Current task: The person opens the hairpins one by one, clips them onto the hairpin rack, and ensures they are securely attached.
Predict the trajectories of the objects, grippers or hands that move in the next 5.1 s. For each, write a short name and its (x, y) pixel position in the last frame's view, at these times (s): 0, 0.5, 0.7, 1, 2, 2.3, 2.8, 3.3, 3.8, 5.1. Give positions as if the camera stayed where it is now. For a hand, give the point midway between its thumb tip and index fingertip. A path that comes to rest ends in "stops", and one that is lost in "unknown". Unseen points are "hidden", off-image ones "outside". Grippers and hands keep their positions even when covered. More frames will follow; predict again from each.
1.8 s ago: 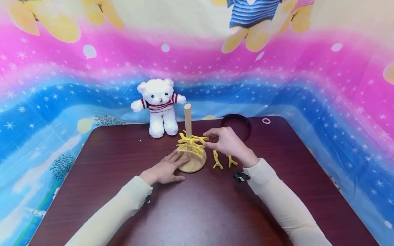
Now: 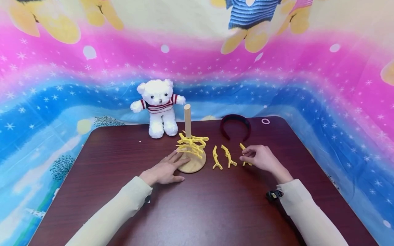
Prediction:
yellow hair clip: (244, 154) (244, 154) (245, 154) (245, 154) (243, 151) (241, 147) (234, 142) (226, 138) (219, 135) (195, 133)
right hand: (243, 157) (249, 162) (248, 164) (248, 165) (249, 161) (247, 156) (241, 150) (235, 147) (228, 145) (205, 140)

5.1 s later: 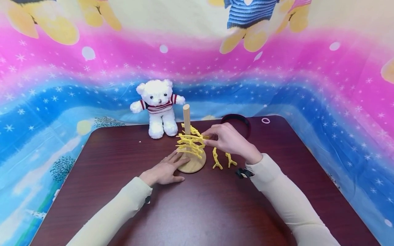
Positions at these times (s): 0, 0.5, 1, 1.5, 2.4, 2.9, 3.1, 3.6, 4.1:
right hand: (204, 140) (202, 139) (201, 137) (202, 136) (217, 140) (228, 150) (231, 155) (232, 163) (233, 166)

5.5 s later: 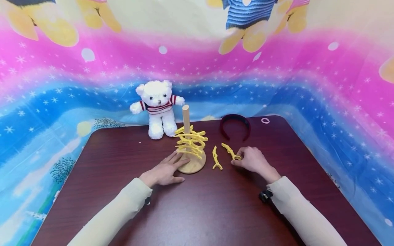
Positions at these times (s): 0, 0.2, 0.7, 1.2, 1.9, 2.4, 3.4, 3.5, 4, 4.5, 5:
yellow hair clip: (231, 152) (231, 150) (230, 141) (223, 133) (212, 130) (202, 129) (193, 127) stops
right hand: (238, 161) (238, 159) (237, 150) (232, 143) (223, 139) (212, 137) (202, 132) (201, 132) (202, 130) (203, 131) (206, 130)

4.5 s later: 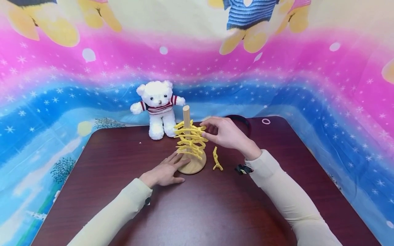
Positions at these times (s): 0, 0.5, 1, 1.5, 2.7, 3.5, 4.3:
yellow hair clip: (215, 158) (215, 158) (215, 158) (215, 158) (215, 157) (214, 157) (218, 149)
right hand: (203, 131) (206, 131) (217, 140) (220, 154) (221, 168) (225, 167) (229, 153)

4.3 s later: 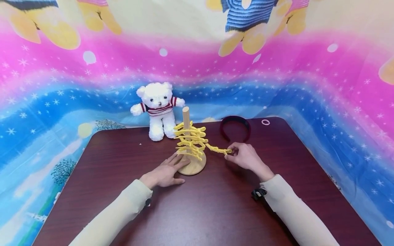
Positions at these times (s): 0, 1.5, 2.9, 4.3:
yellow hair clip: (217, 150) (218, 127) (194, 126) hidden
right hand: (228, 154) (232, 131) (207, 127) unknown

